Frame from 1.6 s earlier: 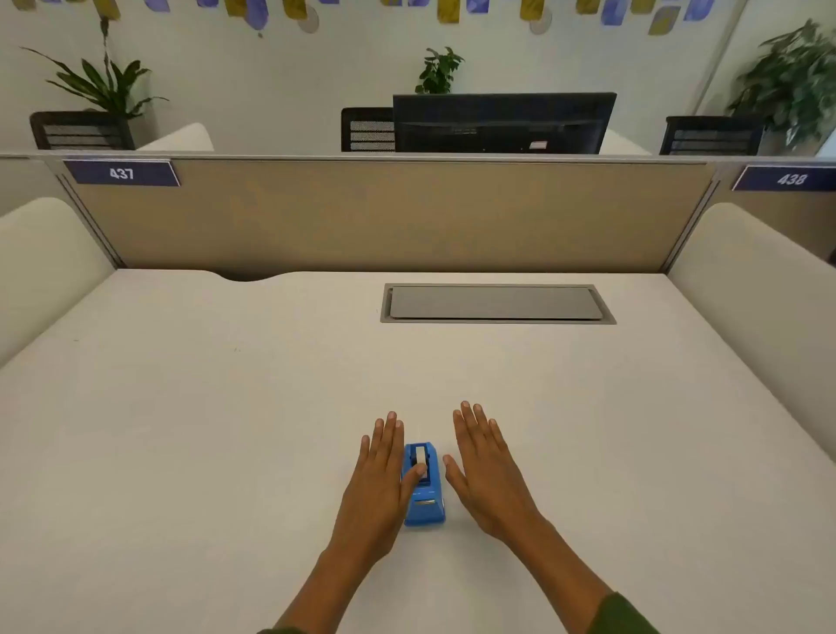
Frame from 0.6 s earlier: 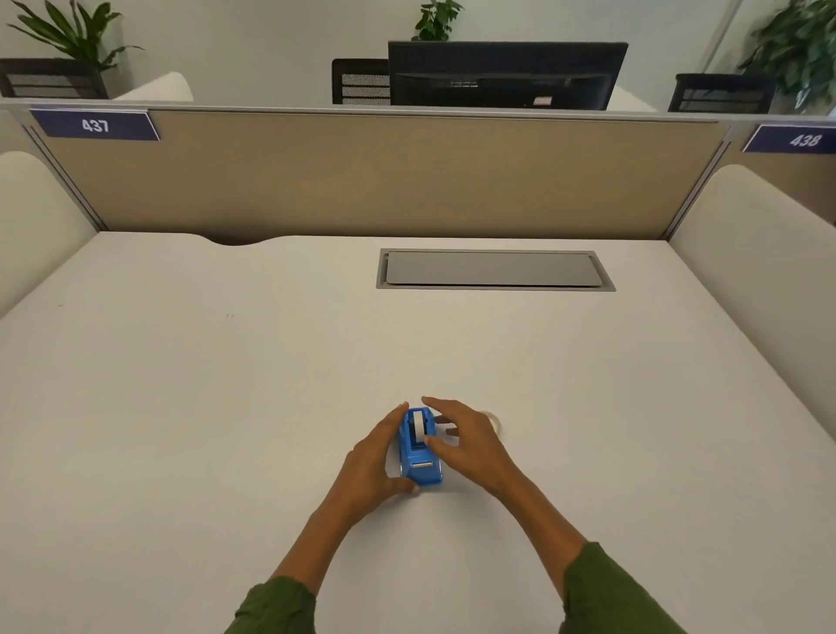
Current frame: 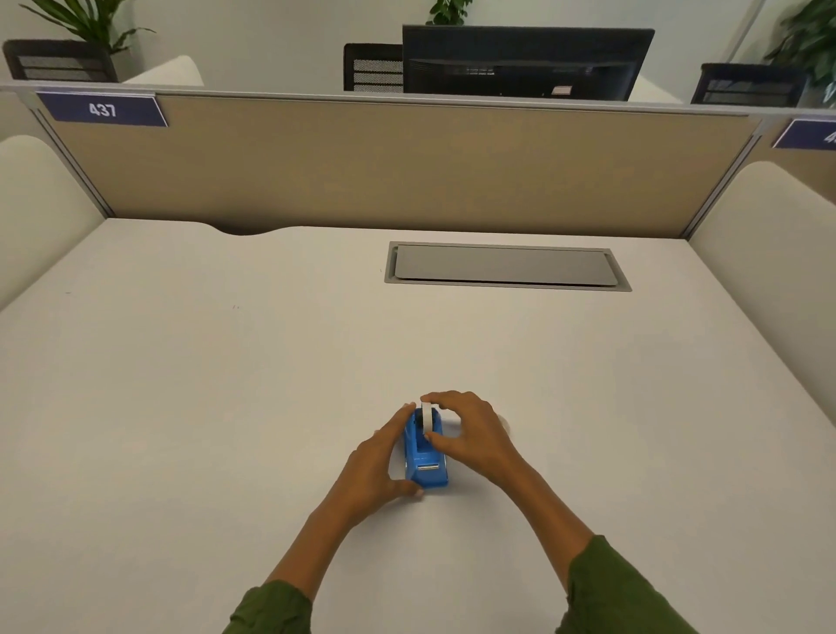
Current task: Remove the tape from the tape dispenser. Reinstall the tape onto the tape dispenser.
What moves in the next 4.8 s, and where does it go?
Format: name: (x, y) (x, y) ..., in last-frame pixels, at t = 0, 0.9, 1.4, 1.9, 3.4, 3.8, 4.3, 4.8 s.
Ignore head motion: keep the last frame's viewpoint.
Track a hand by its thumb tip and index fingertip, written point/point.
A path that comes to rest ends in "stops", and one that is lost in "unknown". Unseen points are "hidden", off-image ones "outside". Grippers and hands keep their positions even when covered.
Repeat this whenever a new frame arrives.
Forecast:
small white tape roll: (427, 417) (440, 414) (451, 410) (443, 378) stops
larger clear tape roll: (494, 431) (494, 431) (494, 431) (494, 431) (478, 429) (467, 439) (449, 464) (454, 473)
black tape spindle: hidden hidden (434, 415) (421, 419) (464, 428) (459, 443) (454, 461) (458, 472)
left hand: (430, 490)/(410, 402) (437, 422)/(435, 403) (427, 419)/(432, 406) (419, 426)/(419, 411) (464, 443)/(457, 419) (462, 447)/(457, 429) (448, 473)/(443, 450) (454, 482)/(446, 451)
right hand: (427, 432)/(424, 396) (441, 427)/(437, 394) (447, 428)/(443, 392) (441, 389)/(443, 358) (479, 452)/(492, 378) (469, 465)/(479, 388) (468, 474)/(471, 427) (462, 482)/(456, 450)

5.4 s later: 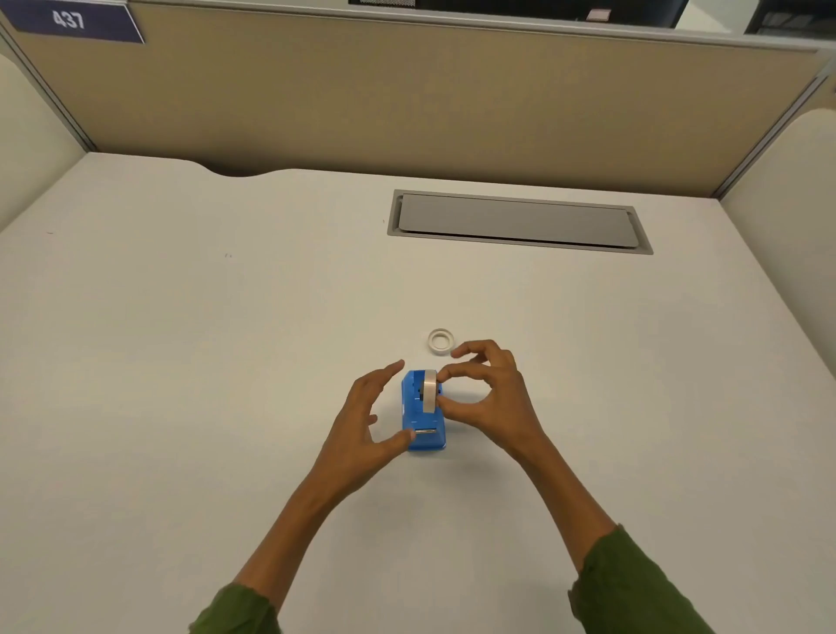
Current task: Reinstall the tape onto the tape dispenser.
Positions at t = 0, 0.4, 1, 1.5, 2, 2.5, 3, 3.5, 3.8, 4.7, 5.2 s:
left hand: (419, 429)/(405, 363) (422, 397)/(403, 345) (425, 399)/(408, 361) (423, 396)/(406, 360) (413, 385)/(412, 361) (406, 401)/(406, 365) (423, 408)/(413, 362) (424, 403)/(411, 365) (425, 404)/(411, 365) (422, 393)/(416, 364) (428, 399)/(419, 364)
right hand: (433, 402)/(434, 380) (425, 385)/(428, 366) (423, 393)/(428, 371) (429, 389)/(432, 368) (434, 385)/(432, 357) (422, 406)/(422, 358) (426, 385)/(424, 362) (424, 395)/(422, 364) (425, 390)/(423, 368) (427, 392)/(426, 365) (427, 390)/(422, 373)

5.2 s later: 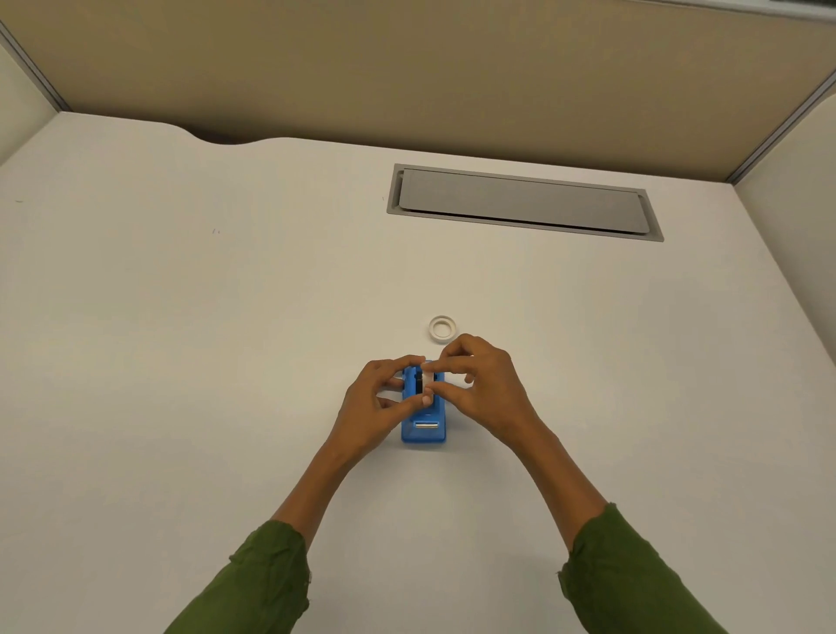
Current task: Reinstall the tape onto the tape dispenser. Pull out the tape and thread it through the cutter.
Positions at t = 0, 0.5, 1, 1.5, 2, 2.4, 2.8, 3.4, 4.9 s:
left hand: (430, 393)/(421, 355) (428, 392)/(417, 356) (435, 413)/(418, 348) (433, 451)/(421, 355) (432, 445)/(418, 358) stops
right hand: (428, 383)/(424, 365) (430, 377)/(429, 373) (430, 377)/(431, 375) (434, 398)/(436, 401) (434, 402)/(438, 405) (435, 407)/(437, 412) (434, 417)/(440, 418) (433, 428)/(435, 427) (423, 425)/(425, 411)

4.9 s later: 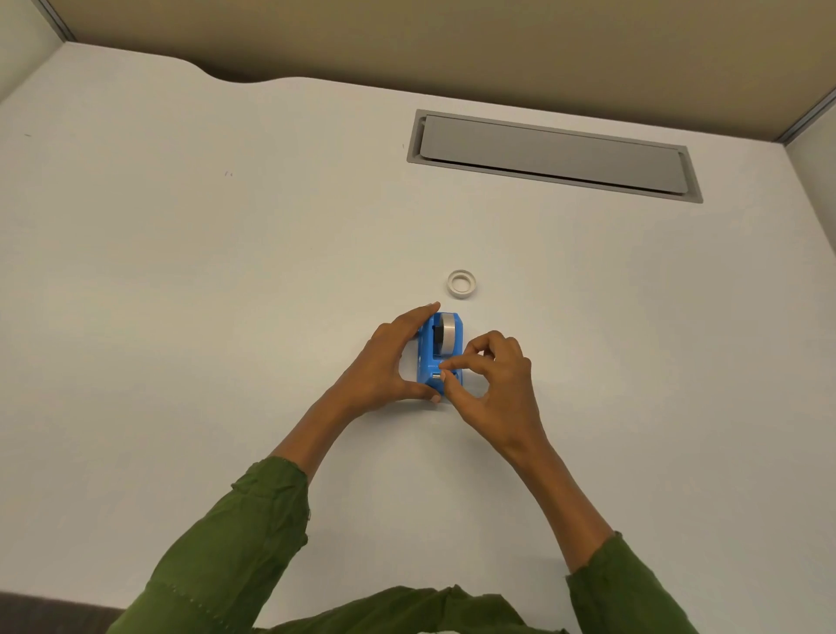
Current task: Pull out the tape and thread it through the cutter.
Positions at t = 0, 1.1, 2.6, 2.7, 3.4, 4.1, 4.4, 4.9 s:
right hand: (440, 376)/(442, 362) (448, 374)/(451, 363) (454, 379)/(456, 369) (453, 380)/(453, 374) (460, 386)/(458, 368) (460, 377)/(456, 390) (452, 359)/(442, 396) (441, 394)/(441, 392)

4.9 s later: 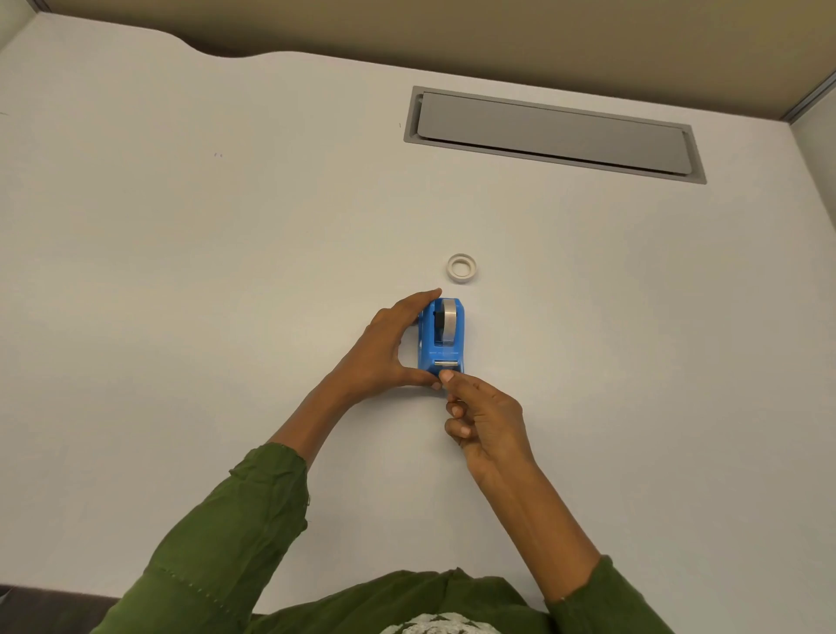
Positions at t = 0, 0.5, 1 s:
right hand: (442, 380)/(442, 378) (449, 364)/(445, 379) (446, 373)/(447, 374)

